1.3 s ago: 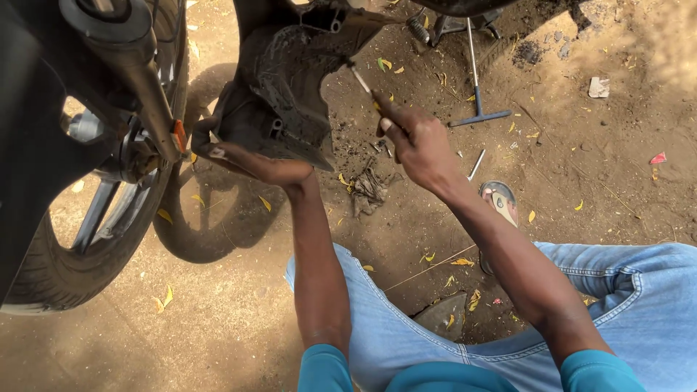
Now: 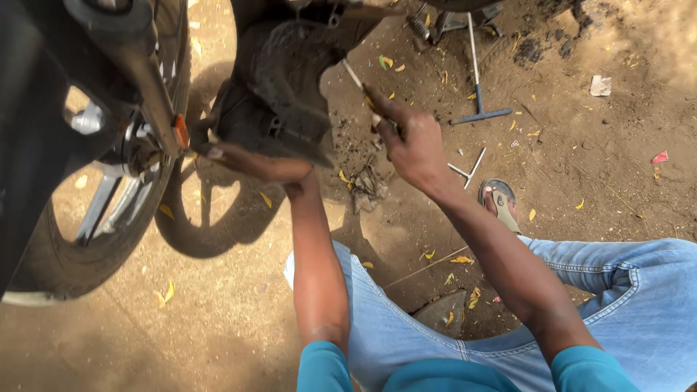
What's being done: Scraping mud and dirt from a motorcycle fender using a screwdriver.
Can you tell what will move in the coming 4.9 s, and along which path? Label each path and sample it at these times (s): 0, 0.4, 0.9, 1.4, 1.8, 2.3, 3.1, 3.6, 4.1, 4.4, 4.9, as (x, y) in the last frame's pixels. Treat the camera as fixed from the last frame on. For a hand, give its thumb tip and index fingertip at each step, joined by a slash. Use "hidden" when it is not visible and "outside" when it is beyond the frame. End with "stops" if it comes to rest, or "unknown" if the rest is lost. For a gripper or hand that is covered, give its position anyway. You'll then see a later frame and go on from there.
screwdriver: (368, 94) (343, 120) (340, 124) (338, 122) (345, 109) (345, 104) (341, 102) (346, 96) (345, 94) (345, 98) (326, 124)
muddy black plastic fender: (283, 83) (282, 86) (280, 87) (275, 90) (282, 88) (278, 87) (282, 90) (285, 83) (279, 93) (278, 87) (269, 90)
left hand: (237, 142)/(209, 154) (257, 150)/(213, 150) (258, 156)/(219, 150) (257, 164)/(216, 155) (266, 159)/(220, 157) (266, 163)/(219, 159) (264, 165)/(220, 163) (257, 157)/(222, 149) (265, 162)/(217, 160) (276, 152)/(218, 161) (258, 158)/(209, 160)
right hand: (373, 127)/(363, 94) (360, 150)/(348, 119) (351, 149)/(340, 109) (356, 149)/(341, 116) (353, 141)/(345, 107) (354, 138)/(346, 101) (345, 136)/(340, 100) (352, 133)/(344, 92) (351, 128)/(343, 94) (349, 132)/(345, 95) (341, 149)/(330, 115)

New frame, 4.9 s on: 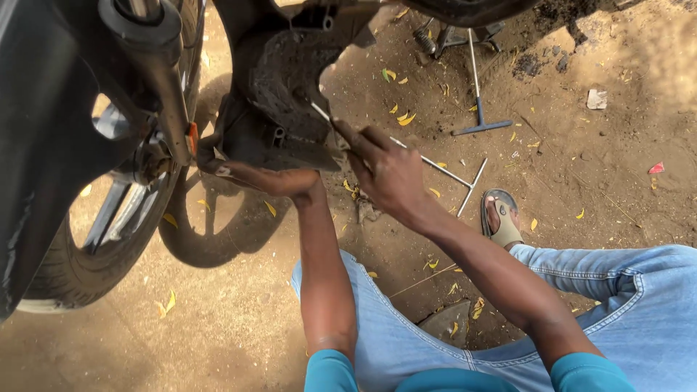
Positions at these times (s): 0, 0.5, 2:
screwdriver: (339, 127) (348, 111) (362, 105)
muddy black plastic fender: (283, 91) (289, 95) (300, 90)
left hand: (269, 159)/(220, 159) (284, 154)/(226, 159) (260, 167)/(220, 157)
right hand: (352, 152)/(343, 118) (355, 140)/(350, 103) (373, 121)/(364, 106)

